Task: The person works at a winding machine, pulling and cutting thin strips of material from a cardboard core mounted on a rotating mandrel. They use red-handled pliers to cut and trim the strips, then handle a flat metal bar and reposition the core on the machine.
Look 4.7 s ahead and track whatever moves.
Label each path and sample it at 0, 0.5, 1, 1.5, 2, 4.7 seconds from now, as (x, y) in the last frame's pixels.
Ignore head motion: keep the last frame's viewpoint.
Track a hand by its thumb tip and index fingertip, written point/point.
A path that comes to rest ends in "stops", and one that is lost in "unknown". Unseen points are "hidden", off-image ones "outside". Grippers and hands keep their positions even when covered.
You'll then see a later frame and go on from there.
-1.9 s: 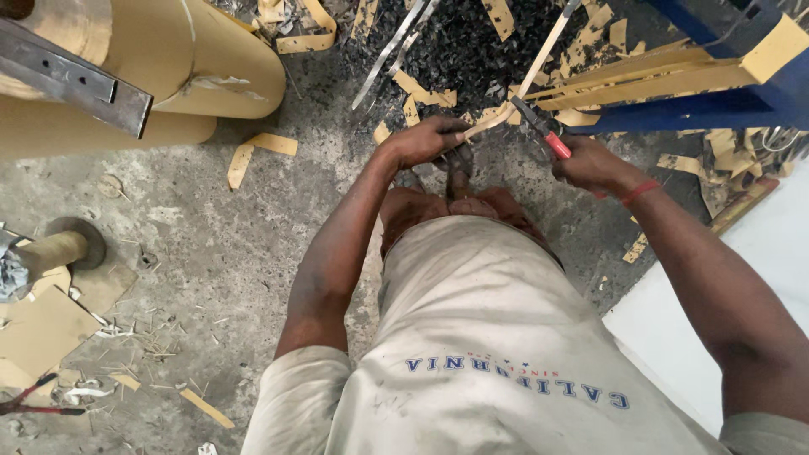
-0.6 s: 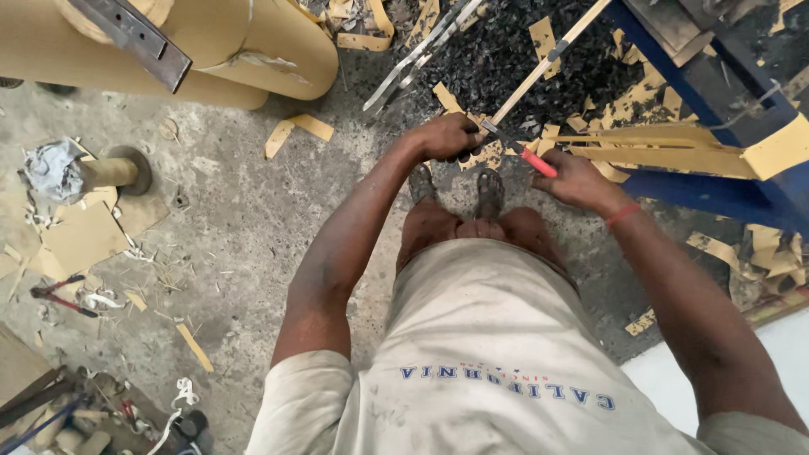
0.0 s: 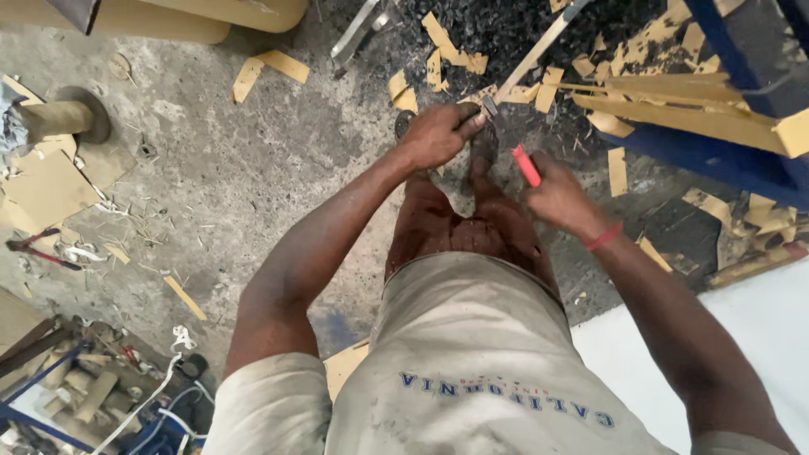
red-handled pliers: (516, 149) (496, 151) (495, 153) (505, 137) (491, 149) (790, 28)
tan paper-covered strip: (533, 56) (520, 55) (527, 46) (514, 31) (513, 2) hidden
left hand: (485, 123)/(479, 121) (471, 112)/(459, 118) (476, 117)/(470, 105) (456, 101)/(468, 95) (452, 63)/(464, 70) outside
right hand: (531, 185)/(533, 166) (501, 182)/(504, 173) (494, 189)/(497, 170) (512, 182)/(520, 134) (485, 192)/(491, 179) unknown

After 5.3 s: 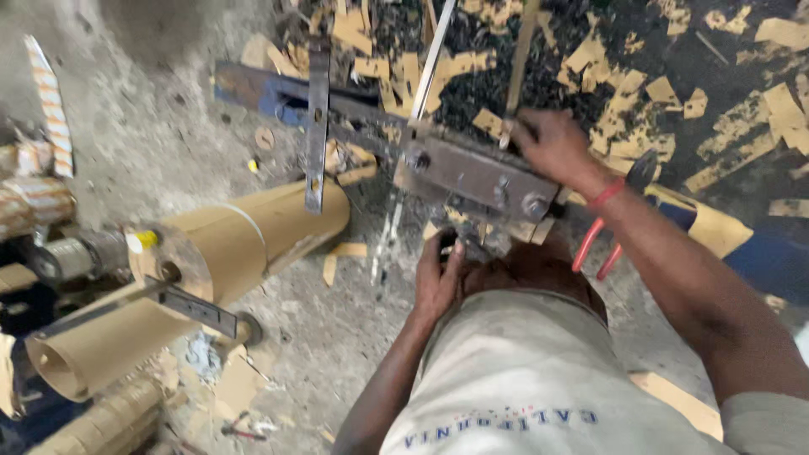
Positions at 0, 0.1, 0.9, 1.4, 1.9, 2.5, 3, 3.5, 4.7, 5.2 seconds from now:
tan paper-covered strip: (521, 63) (523, 78) (508, 117) (452, 260) (457, 249) stops
thin silver metal strip: (386, 234) (386, 234) (386, 234) (386, 234) (379, 230) (398, 163) (399, 131) (378, 142) hidden hidden
left hand: (464, 242)/(456, 228) (483, 232)/(480, 228) (503, 199)/(508, 202) (461, 283)/(466, 283) (414, 243)/(396, 236) (403, 215)/(376, 202) (386, 209)/(382, 214) (369, 204)/(364, 206) (508, 172)/(497, 114) (475, 218)/(496, 140)
right hand: (509, 115)/(514, 113) (518, 113)/(525, 111) (537, 36)/(541, 27) (549, 126)/(554, 112) (558, 142)/(544, 134) (544, 161)/(528, 144) (537, 162)/(523, 148) (536, 164)/(521, 149) unknown

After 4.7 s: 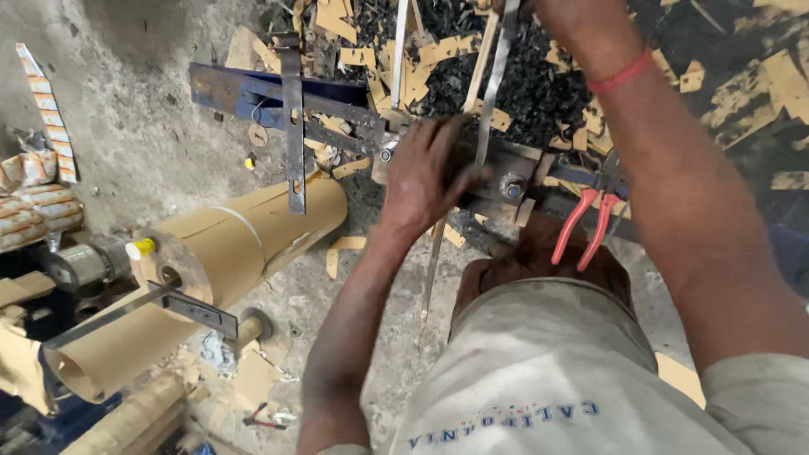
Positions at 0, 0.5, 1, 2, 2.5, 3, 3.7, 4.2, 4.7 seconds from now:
tan paper-covered strip: (436, 246) (436, 246) (436, 246) (436, 246) (423, 277) (427, 261) stops
thin silver metal strip: hidden hidden (490, 79) (507, 91) (428, 261) (431, 243) stops
thin silver metal strip: (399, 53) (399, 53) (399, 53) (399, 53) (399, 53) (372, 179) (470, 73) (511, 50) (485, 88)
left hand: (479, 175)/(465, 119) (454, 218)/(468, 142) (447, 227)/(451, 171) (495, 221)/(480, 209) (423, 333)/(429, 331) (370, 226)/(376, 224) (464, 127)/(454, 118) (442, 168)/(462, 123) (432, 178)/(447, 139)

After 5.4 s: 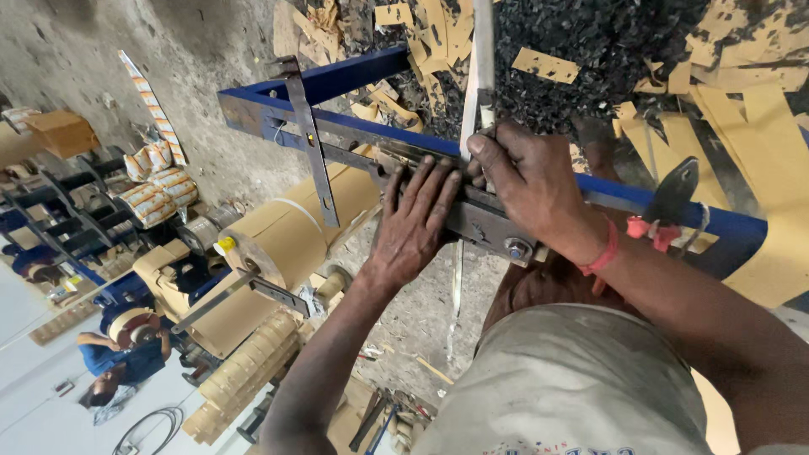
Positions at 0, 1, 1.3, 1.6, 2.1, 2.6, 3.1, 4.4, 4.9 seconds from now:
tan paper-covered strip: (458, 281) (486, 241) (508, 204) (489, 239) (479, 229) (479, 262) (468, 274) (439, 314) (439, 314)
thin silver metal strip: (459, 265) (486, 230) (508, 197) (487, 236) (476, 226) (476, 264) (465, 278) hidden hidden
thin silver metal strip: (485, 76) (507, 141) (523, 234) (497, 229) (487, 221) (489, 263) (481, 279) hidden hidden
left hand: (451, 233)/(452, 179) (485, 294)/(477, 278) (493, 283)/(495, 266) (476, 272)/(498, 264) (471, 296)/(487, 271) (470, 300)/(499, 287) (465, 311)/(489, 291) (369, 313)/(385, 302) (321, 284)/(330, 269)
right hand: (474, 137)/(478, 149) (555, 160)/(563, 152) (505, 258)/(518, 254) (474, 280)/(477, 288) (480, 261)/(478, 266) (474, 301)/(485, 299) (477, 296)/(478, 292) unknown

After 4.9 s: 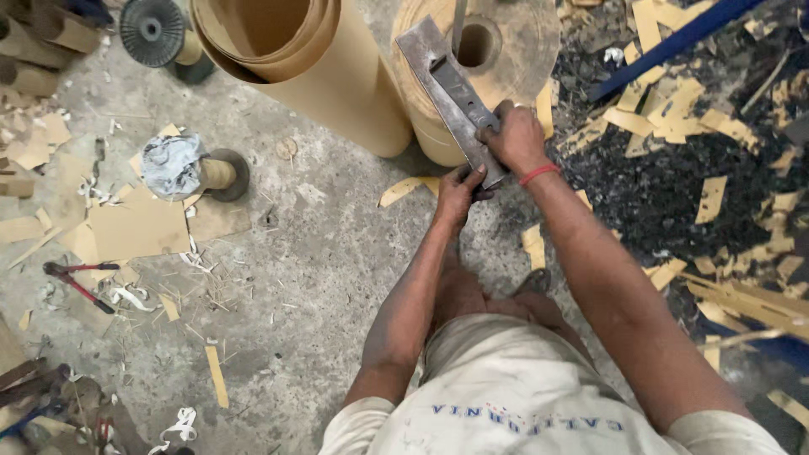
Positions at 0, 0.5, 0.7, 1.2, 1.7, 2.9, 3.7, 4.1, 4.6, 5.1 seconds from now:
tan paper-covered strip: (748, 336) (748, 336) (748, 336) (748, 336) (797, 338) (787, 340) (795, 351) (794, 362) stops
long wide flat metal bar: (445, 104) (448, 153) (440, 150) (666, 273) outside outside outside (806, 397) (777, 415) (756, 422)
short dark flat metal bar: (465, 101) (572, 257) (675, 338) outside outside outside outside outside outside outside
left hand: (482, 166)/(486, 163) (433, 193)/(455, 190) (422, 179)/(439, 177) (611, 288)/(600, 283) (745, 380)/(756, 366) (718, 376)/(713, 363) (694, 386)/(693, 377) (696, 393)/(694, 380) (659, 419)/(672, 393) (636, 430)/(648, 413)
right hand: (479, 133)/(501, 118) (547, 298)/(534, 282) (623, 368)/(618, 366) (765, 397)/(754, 399) outside (780, 423)/(795, 418) (798, 425)/(808, 436) (804, 447)/(808, 439) outside outside

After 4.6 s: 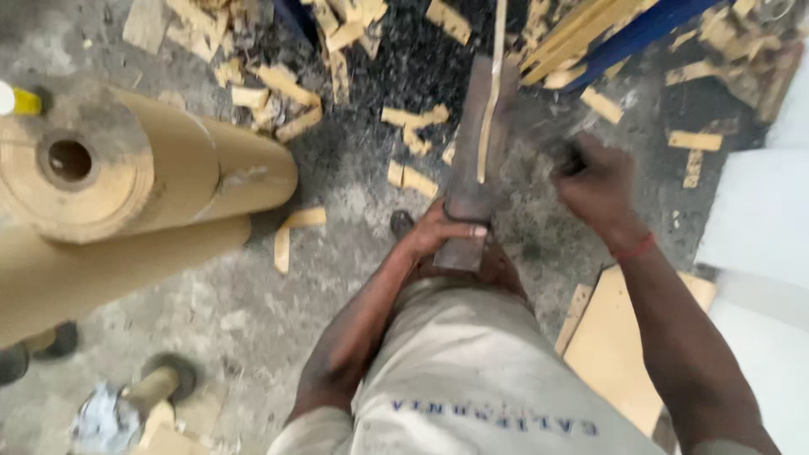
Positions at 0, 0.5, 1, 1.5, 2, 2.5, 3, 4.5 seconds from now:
tan paper-covered strip: (492, 95) (492, 95) (492, 95) (493, 77) (494, 89) (494, 89) (493, 67) (513, 64)
long wide flat metal bar: (477, 162) (474, 181) (480, 168) (489, 104) (483, 145) (473, 177) (464, 95) (485, 64)
short dark flat metal bar: (544, 136) (525, 185) (515, 171) (546, 65) (523, 129) (510, 186) (606, 104) (540, 101)
left hand: (477, 233)/(481, 200) (473, 257)/(480, 232) (475, 234)/(480, 208) (489, 170)/(490, 145) (482, 207)/(487, 184) (471, 244)/(478, 215) (490, 161)/(470, 133) (497, 138)/(482, 90)
right hand: (554, 169)/(564, 159) (543, 210)/(551, 202) (548, 187)/(553, 179) (555, 98)/(566, 81) (548, 156)/(555, 148) (529, 213)/(534, 194) (541, 132)/(541, 130) (534, 68)/(525, 72)

